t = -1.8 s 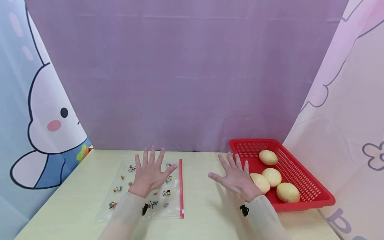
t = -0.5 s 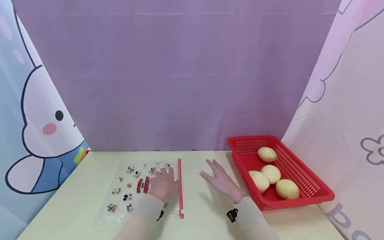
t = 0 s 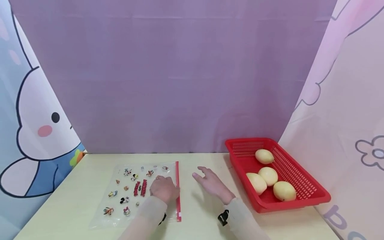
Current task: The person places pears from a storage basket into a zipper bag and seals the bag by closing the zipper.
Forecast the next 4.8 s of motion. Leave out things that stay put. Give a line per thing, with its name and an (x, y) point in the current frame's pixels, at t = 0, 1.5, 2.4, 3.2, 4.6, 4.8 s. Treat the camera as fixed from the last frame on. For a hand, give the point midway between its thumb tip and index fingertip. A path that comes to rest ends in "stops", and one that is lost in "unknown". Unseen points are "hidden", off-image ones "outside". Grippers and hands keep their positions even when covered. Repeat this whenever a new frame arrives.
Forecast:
clear cartoon-print zipper bag: (138, 193) (148, 189) (157, 182) (173, 175) (177, 176) (177, 176)
left hand: (172, 187) (176, 179) (181, 167) (169, 158) (158, 149) (163, 149)
right hand: (194, 171) (185, 177) (189, 175) (195, 171) (208, 153) (207, 152)

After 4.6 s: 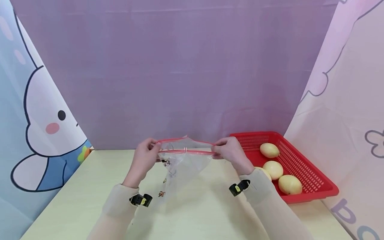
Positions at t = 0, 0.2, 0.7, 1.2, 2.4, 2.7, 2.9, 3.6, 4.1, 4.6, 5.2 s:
pale yellow pear: (273, 170) (273, 170) (273, 170) (273, 170) (273, 170) (273, 170) (273, 170) (273, 170) hidden hidden (269, 162)
left hand: (160, 144) (165, 144) (171, 144) (174, 146) (174, 148) stops
right hand: (210, 148) (210, 147) (208, 147) (213, 145) (243, 145) (250, 145) (253, 147) (260, 156) unknown

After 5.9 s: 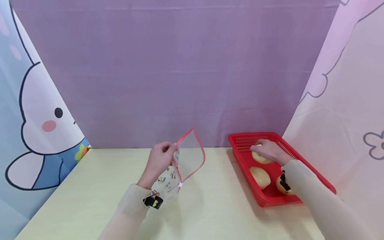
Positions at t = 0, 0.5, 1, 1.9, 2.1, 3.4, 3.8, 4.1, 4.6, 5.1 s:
pale yellow pear: (262, 155) (253, 151) (246, 151) (229, 149) (225, 148) (204, 149) (199, 152) (199, 154) (195, 162) (174, 182)
right hand: (252, 149) (243, 147) (236, 145) (219, 145) (216, 145) (196, 143) (189, 148) (189, 151) (189, 150) (191, 149)

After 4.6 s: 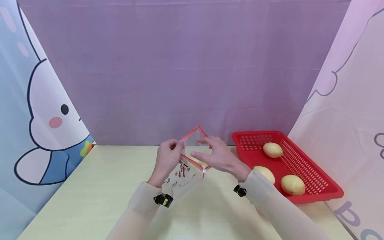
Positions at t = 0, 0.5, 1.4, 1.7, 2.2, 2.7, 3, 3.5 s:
pale yellow pear: (199, 161) (178, 181) stops
right hand: (193, 149) (195, 148) (210, 147) (218, 141) (230, 137) (239, 139) (243, 140) (250, 147)

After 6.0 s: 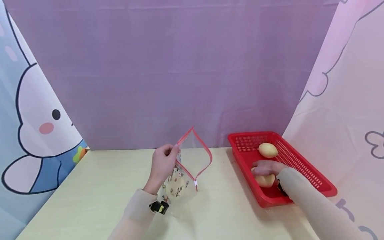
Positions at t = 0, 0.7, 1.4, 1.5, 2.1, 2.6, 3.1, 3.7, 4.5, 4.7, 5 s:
pale yellow pear: (264, 177) (261, 168) (253, 156) (252, 155) (246, 152) (239, 148) (231, 143) (220, 140) (211, 145) (208, 147) (203, 151)
right hand: (249, 173) (250, 164) (244, 152) (243, 151) (238, 147) (232, 143) (224, 138) (214, 134) (203, 138) (200, 140) (194, 146)

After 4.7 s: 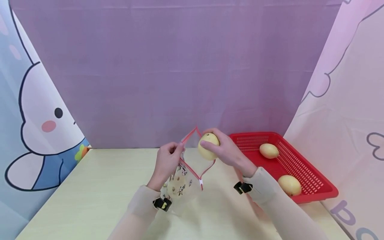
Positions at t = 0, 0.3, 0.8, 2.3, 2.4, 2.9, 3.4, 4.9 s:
pale yellow pear: (209, 147) (203, 151) (190, 179) (188, 190) stops
right hand: (201, 140) (194, 145) (189, 151) (210, 157) (212, 157) (231, 155) (248, 155) (275, 170)

